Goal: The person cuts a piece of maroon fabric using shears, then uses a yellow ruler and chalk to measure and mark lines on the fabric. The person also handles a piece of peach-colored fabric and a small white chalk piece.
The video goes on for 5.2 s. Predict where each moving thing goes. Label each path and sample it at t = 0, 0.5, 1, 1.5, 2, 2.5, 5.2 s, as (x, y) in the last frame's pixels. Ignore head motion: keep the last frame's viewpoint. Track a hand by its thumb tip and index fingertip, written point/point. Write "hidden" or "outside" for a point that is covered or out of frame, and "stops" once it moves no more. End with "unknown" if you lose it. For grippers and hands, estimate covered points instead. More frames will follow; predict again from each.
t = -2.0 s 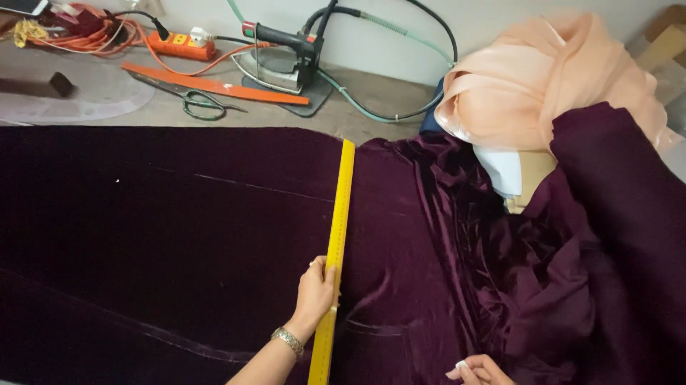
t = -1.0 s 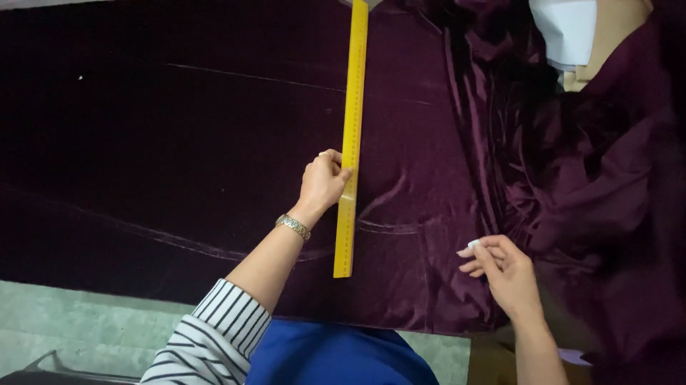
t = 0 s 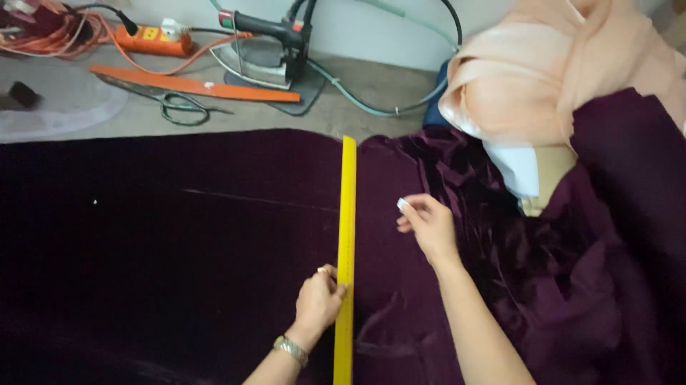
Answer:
yellow ruler: (345, 265) (347, 254) (346, 258) (346, 247) (326, 258) (284, 316) (221, 299)
small white chalk piece: (402, 203) (361, 159) (359, 181) (356, 280) (426, 373) (466, 380) (368, 255)
left hand: (346, 287)/(339, 284) (344, 284)/(337, 283) (343, 281)/(338, 279) (343, 282)/(337, 276) (324, 286)/(323, 280) (280, 345)/(285, 334) unknown
right hand: (402, 207)/(402, 207) (357, 156)/(357, 155) (354, 176)/(354, 176) (360, 279)/(355, 275) (435, 382)/(431, 364) outside (427, 126)/(424, 108)

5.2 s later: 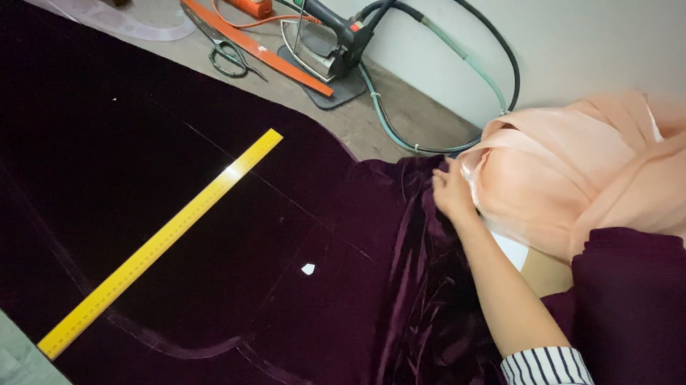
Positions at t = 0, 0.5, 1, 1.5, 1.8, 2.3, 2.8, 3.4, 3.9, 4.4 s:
maroon velvet fabric: (322, 280) (324, 281) (322, 281) (315, 264) (312, 270) (312, 272) (315, 268) (320, 268) stops
right hand: (436, 178)/(443, 160) (424, 197)/(421, 187) (438, 170)/(455, 151) (424, 203)/(438, 207) (423, 186)/(431, 181) (422, 174)/(428, 163) (455, 160)/(458, 142) (412, 167)/(401, 167) (435, 193)/(423, 186) outside/(385, 382)

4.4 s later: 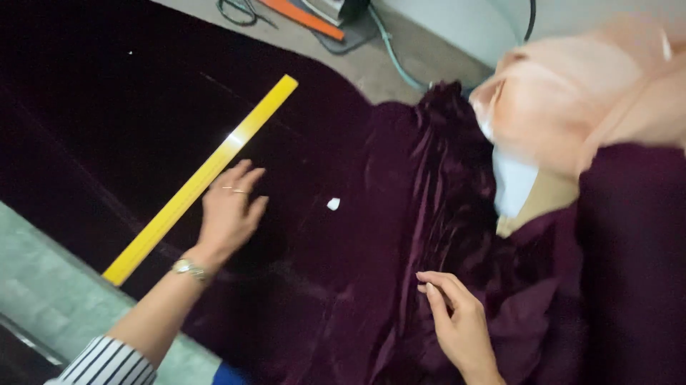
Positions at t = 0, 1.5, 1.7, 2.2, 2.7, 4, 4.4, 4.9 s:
yellow ruler: (202, 179) (217, 170) (223, 167) (220, 172) (222, 172) (215, 174) (214, 172) (251, 160)
small white chalk piece: (333, 203) (333, 203) (333, 203) (339, 197) (341, 199) (415, 296) (439, 354) (443, 369)
left hand: (266, 198)/(263, 171) (187, 206)/(188, 183) (191, 203)/(193, 181) (188, 202)/(191, 181) (190, 204)/(193, 181) (190, 201)/(187, 177) (192, 202)/(188, 184) (219, 180)/(227, 185)
right hand: (430, 287)/(417, 278) outside (435, 372)/(428, 368) (339, 201)/(345, 198) (334, 197)/(342, 199) (412, 296)/(412, 297) (435, 354)/(436, 356) (439, 367)/(440, 372)

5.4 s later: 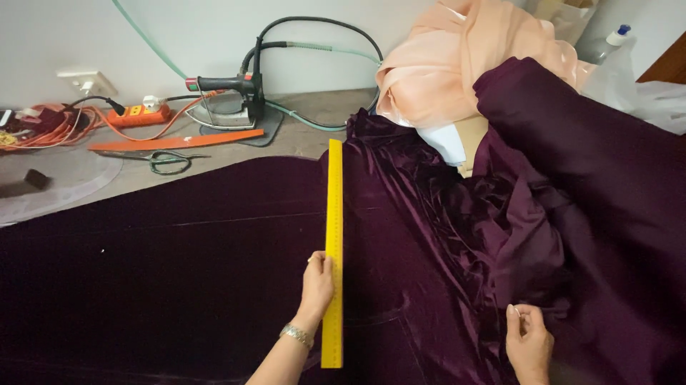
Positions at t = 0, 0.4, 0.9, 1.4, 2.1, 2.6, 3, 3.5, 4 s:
yellow ruler: (334, 251) (343, 242) (346, 234) (347, 234) (348, 240) (346, 245) (346, 246) (346, 245) (345, 236)
left hand: (327, 257)/(333, 261) (337, 251)/(342, 254) (344, 260)/(339, 253) stops

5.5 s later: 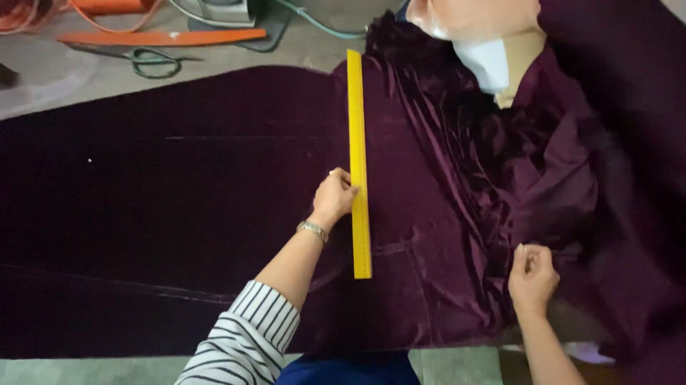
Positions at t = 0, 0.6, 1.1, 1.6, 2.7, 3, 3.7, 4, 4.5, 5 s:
yellow ruler: (358, 164) (359, 163) (361, 172) (360, 149) (356, 122) (354, 134) (357, 134) stops
small white chalk piece: (524, 247) (522, 247) (525, 246) hidden outside outside (379, 29) (364, 49) (372, 58) (364, 54)
maroon velvet fabric: (369, 190) (369, 190) (369, 190) (369, 190) (371, 128) (366, 136) stops
left hand: (357, 187)/(351, 184) (358, 186)/(351, 183) (367, 188)/(346, 164) (356, 137)/(358, 119) (348, 105)/(357, 90) (346, 114)/(354, 98) (350, 95)/(358, 87) stops
right hand: (522, 247)/(525, 255) (522, 246)/(524, 251) (521, 248)/(524, 251) (515, 178)/(513, 176) outside outside (377, 30)/(380, 26) (366, 46)/(364, 47) (372, 54)/(371, 54) (365, 53)/(364, 48)

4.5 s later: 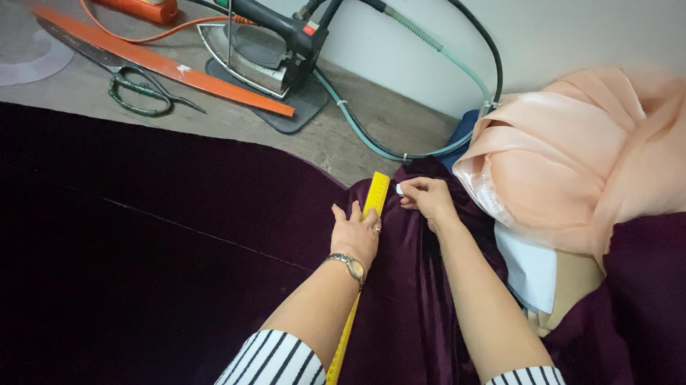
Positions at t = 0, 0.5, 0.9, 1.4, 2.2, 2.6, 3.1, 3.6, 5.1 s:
yellow ruler: (356, 286) (355, 287) (355, 285) (353, 290) (343, 319) (340, 324) (346, 322) (351, 315) (341, 335)
small white chalk piece: (400, 189) (394, 185) (393, 186) (390, 186) (370, 280) (376, 297) (364, 304) outside outside
left hand: (364, 235)/(376, 219) (363, 236)/(376, 219) (361, 236)/(376, 219) (361, 240)/(380, 223) (360, 266)/(381, 223) (354, 280)/(359, 264) (329, 382)/(348, 314) (331, 384)/(346, 333) outside/(313, 372)
right hand: (401, 186)/(400, 184) (395, 185)/(396, 179) (397, 188)/(395, 181) (393, 188)/(392, 182) (374, 282)/(369, 273) (379, 301)/(377, 290) (366, 307)/(366, 298) outside outside

